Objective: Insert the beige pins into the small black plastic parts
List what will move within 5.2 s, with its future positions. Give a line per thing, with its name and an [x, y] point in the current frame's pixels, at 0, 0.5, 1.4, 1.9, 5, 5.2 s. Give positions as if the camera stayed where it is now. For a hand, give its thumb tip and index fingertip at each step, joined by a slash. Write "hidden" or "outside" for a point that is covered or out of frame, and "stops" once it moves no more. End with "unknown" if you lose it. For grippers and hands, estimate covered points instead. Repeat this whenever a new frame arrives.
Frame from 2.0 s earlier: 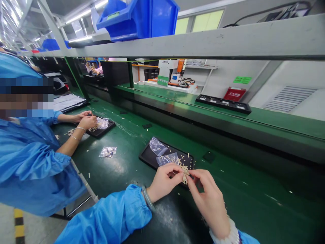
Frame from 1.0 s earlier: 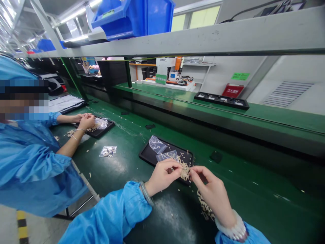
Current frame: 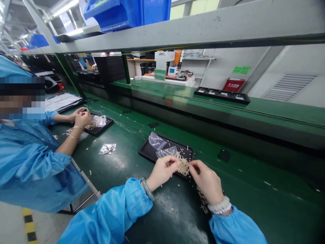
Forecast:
small black plastic part: [126, 111] [126, 111] [126, 111] [126, 111] [126, 111] [150, 110]
beige pin: [188, 164] [188, 164] [184, 169] [189, 165] hidden hidden
left hand: [180, 162]/[180, 165] [181, 164]/[181, 167] [182, 170]/[185, 171] [178, 165]/[179, 167] [137, 118]/[135, 116] [145, 117]/[144, 116]
right hand: [192, 165]/[189, 164] [193, 165]/[187, 164] [187, 171]/[182, 170] [190, 165]/[189, 167] unknown

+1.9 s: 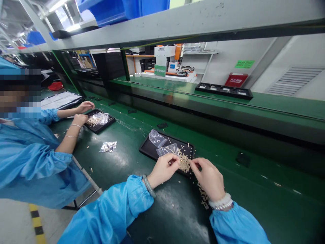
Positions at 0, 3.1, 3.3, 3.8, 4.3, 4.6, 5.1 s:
small black plastic part: [132, 111] [132, 111] [146, 111] [181, 109] [208, 184] [215, 186] [201, 178]
beige pin: [190, 161] hidden hidden hidden hidden [214, 188] [194, 191]
left hand: [178, 162]/[180, 164] [137, 115]/[135, 113] [145, 115]/[144, 113] [164, 119]/[162, 120] [201, 182]/[202, 179] [201, 177]/[200, 173] [195, 180]/[193, 169]

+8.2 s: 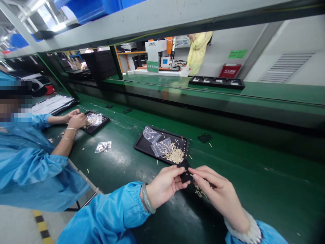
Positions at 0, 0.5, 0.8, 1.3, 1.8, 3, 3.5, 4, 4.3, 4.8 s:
small black plastic part: [185, 172] [184, 171] [185, 172] [178, 141] [195, 131] stops
beige pin: hidden hidden hidden hidden hidden hidden [213, 179] [215, 178] [204, 174] [186, 162]
left hand: [185, 168]/[185, 170] [184, 168]/[183, 169] [184, 168]/[187, 170] [180, 158]/[176, 152] [189, 175]/[191, 174] [207, 178]/[205, 182] [206, 180]/[205, 183] [209, 180]/[212, 180] [202, 175]/[203, 178] [185, 163]/[187, 167]
right hand: [194, 177]/[187, 173] [192, 180]/[186, 173] [190, 181]/[186, 169] [184, 145]/[188, 149] [198, 147]/[198, 148] [214, 181]/[210, 178] [215, 180]/[212, 184] [217, 180]/[215, 183] [206, 178]/[203, 179] [190, 168]/[186, 165]

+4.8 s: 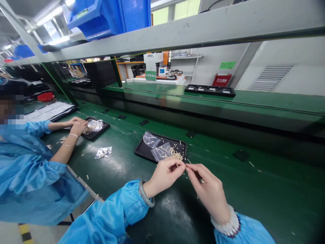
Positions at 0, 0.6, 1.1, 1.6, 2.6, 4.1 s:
beige pin: [185, 165] [178, 162] [180, 159] [180, 153] [175, 159] [179, 162]
left hand: [184, 166]/[187, 170] [176, 162]/[180, 165] [175, 158]/[176, 161] [172, 154]/[171, 159] [173, 161]/[176, 162] [173, 161]/[175, 164]
right hand: [190, 170]/[185, 168] [181, 166]/[177, 163] [182, 160]/[180, 159] [184, 155]/[180, 152] [177, 161]/[174, 160] [179, 160]/[180, 164]

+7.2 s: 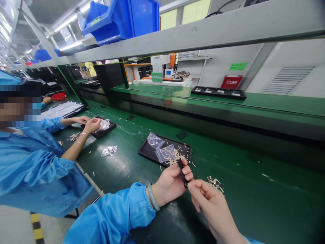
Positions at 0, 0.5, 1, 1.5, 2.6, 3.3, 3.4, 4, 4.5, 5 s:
small black plastic part: [182, 173] [184, 172] [183, 171] [181, 173] [187, 173] [187, 173] [187, 173] [187, 172] [187, 173] [189, 175]
left hand: [184, 168]/[186, 164] [184, 163]/[184, 166] [185, 163]/[186, 165] [181, 166]/[183, 163] [187, 168]/[186, 172] [187, 165]/[184, 167] [188, 166]/[184, 168] [186, 165]/[184, 170] [188, 167]/[187, 170] unknown
right hand: [188, 183]/[188, 192] [190, 182]/[190, 192] [192, 183]/[190, 189] [194, 189]/[191, 188] [195, 180]/[190, 178] [195, 180]/[197, 193] [194, 182]/[199, 195] [197, 178]/[194, 187] [198, 179]/[195, 182] [191, 184]/[192, 189]

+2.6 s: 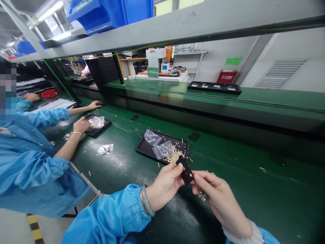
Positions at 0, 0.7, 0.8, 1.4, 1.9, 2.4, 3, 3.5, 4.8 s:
small black plastic part: [185, 170] [185, 170] [184, 170] [185, 169] [185, 170] [187, 172] [187, 175] [192, 173] [195, 177]
right hand: [193, 175]/[187, 174] [193, 176]/[195, 189] [192, 178]/[197, 190] [195, 173]/[192, 182] [196, 175]/[193, 178] [189, 179]/[190, 185] [189, 179]/[189, 183] [198, 174]/[198, 178] [202, 180]/[198, 178]

